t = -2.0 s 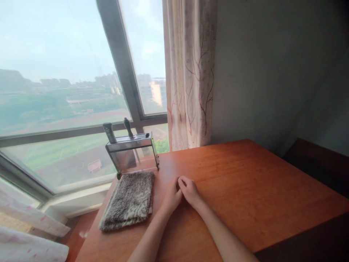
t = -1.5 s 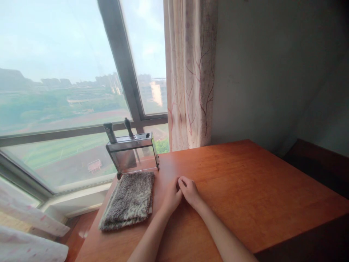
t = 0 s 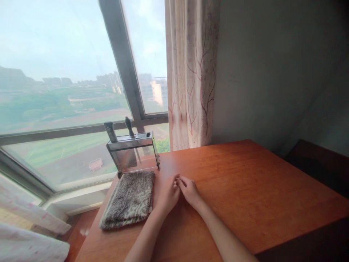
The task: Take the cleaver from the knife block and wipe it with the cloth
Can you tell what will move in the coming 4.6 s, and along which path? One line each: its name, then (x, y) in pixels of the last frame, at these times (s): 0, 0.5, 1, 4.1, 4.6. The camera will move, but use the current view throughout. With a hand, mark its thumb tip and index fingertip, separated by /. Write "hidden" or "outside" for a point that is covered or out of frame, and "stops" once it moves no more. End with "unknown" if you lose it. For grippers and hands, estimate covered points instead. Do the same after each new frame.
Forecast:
grey patterned fluffy cloth: (129, 198) (134, 197) (143, 198) (184, 196) (184, 196)
clear knife block with steel top: (135, 154) (135, 154) (135, 154) (173, 151) (174, 150)
left hand: (177, 186)/(181, 176) (129, 183)/(125, 176) (134, 186)/(133, 180) (158, 160)/(152, 150) unknown
right hand: (178, 180)/(176, 186) (178, 181)/(176, 188) (177, 183)/(175, 188) (191, 155)/(192, 147) (191, 181)/(196, 184)

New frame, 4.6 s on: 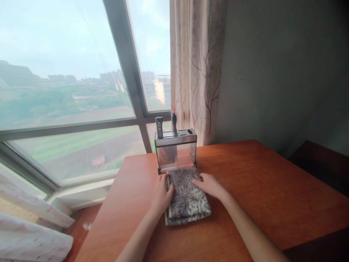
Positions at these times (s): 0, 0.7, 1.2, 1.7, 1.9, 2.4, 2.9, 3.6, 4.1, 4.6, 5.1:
grey patterned fluffy cloth: (187, 196) (184, 193) (191, 184) (187, 178) (187, 178) (189, 180) (183, 188) stops
steel cleaver with black handle: (166, 147) (166, 147) (166, 147) (166, 147) (166, 147) (166, 147) (168, 144) (169, 136) (163, 118) (165, 117) (160, 106)
right hand: (194, 180)/(198, 184) (190, 178)/(186, 176) (198, 175)/(195, 169) (193, 166)/(187, 157) (192, 165)/(186, 158) (195, 171)/(194, 166) (191, 178)/(190, 175) stops

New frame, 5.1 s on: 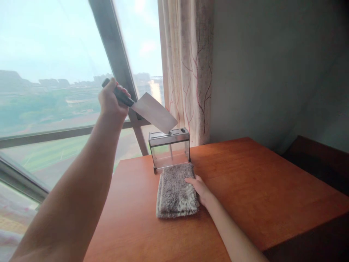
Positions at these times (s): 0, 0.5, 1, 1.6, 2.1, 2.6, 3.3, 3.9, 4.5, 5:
grey patterned fluffy cloth: (177, 191) (177, 191) (184, 186) (183, 189) (187, 189) (192, 178) (192, 180) (194, 184) (192, 188) (198, 174)
steel cleaver with black handle: (150, 109) (149, 137) (166, 173) (166, 176) (170, 177) (162, 171) (164, 172) (166, 174) (167, 179) (167, 175)
left hand: (116, 80)/(117, 85) (117, 116)/(118, 119) (133, 163)/(132, 167) (141, 174)/(140, 179) (151, 179)/(156, 183) (143, 177)/(146, 179) (143, 176)/(145, 178) (148, 177)/(151, 180) (150, 180)/(155, 182) (147, 177)/(154, 179)
right hand: (185, 179)/(184, 176) (185, 180)/(184, 176) (193, 173)/(186, 171) (191, 172)/(184, 170) (195, 171)/(186, 172) (202, 167)/(192, 164) (209, 165)/(197, 166) (198, 172)/(192, 170) (194, 181)/(192, 176) (202, 169)/(199, 165)

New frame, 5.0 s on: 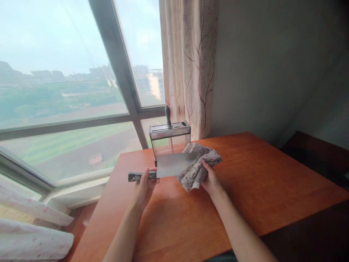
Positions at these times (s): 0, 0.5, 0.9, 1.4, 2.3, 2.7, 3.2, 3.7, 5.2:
grey patterned fluffy cloth: (198, 166) (188, 173) (195, 169) (195, 165) (196, 166) (188, 171) (199, 165) (186, 172) (187, 179)
steel cleaver with black handle: (169, 167) (176, 157) (182, 159) (175, 155) (184, 159) (189, 158) (187, 159) (188, 159) (178, 155)
left hand: (149, 169)/(155, 170) (160, 172)/(163, 166) (166, 173)/(172, 174) (162, 172)/(167, 174) (167, 173)/(172, 168) (172, 175)/(172, 166) (166, 174)/(166, 165) (174, 174)/(172, 164) (160, 170)/(167, 172)
right hand: (203, 161)/(200, 157) (193, 171)/(192, 163) (199, 165)/(199, 160) (198, 167)/(198, 161) (201, 164)/(200, 159) (191, 168)/(190, 164) (204, 161)/(204, 156) (187, 168)/(186, 165) (193, 171)/(185, 167)

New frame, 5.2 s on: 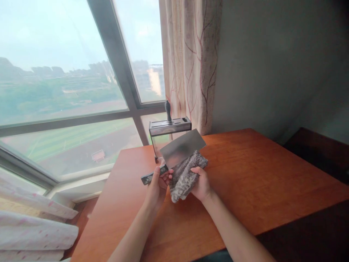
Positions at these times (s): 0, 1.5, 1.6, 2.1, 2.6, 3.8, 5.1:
grey patterned fluffy cloth: (187, 175) (201, 164) (201, 168) (183, 174) (182, 179) (190, 191) (190, 197)
steel cleaver with black handle: (178, 151) (173, 175) (173, 178) (173, 181) (172, 186) (166, 181) (165, 187)
left hand: (160, 167)/(167, 169) (146, 163)/(149, 171) (146, 162)/(150, 171) (156, 155)/(163, 165) (153, 155)/(161, 162) (143, 155)/(153, 165) (145, 155)/(154, 167)
right hand: (193, 168)/(185, 163) (201, 158)/(197, 156) (196, 162)/(192, 159) (174, 169)/(171, 153) (172, 170)/(174, 160) (179, 180)/(176, 169) (177, 184)/(170, 176)

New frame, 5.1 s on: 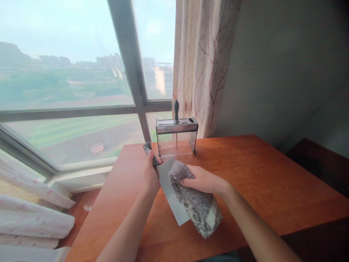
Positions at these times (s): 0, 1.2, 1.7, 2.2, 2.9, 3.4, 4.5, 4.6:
grey patterned fluffy cloth: (194, 198) (206, 211) (202, 202) (205, 198) (198, 193) (189, 199) (195, 209) (192, 203)
steel cleaver with black handle: (169, 186) (162, 177) (166, 183) (169, 183) (173, 191) (166, 183) stops
left hand: (151, 152)/(158, 164) (137, 150)/(146, 160) (144, 150)/(150, 162) (144, 149)/(151, 162) (156, 151)/(162, 165) (147, 152)/(155, 163) stops
right hand: (182, 183)/(174, 175) (194, 197)/(185, 189) (194, 187)/(183, 181) (202, 179)/(191, 176) (191, 175)/(184, 171) (178, 185)/(178, 174) (180, 193)/(176, 184) (178, 186)/(174, 178)

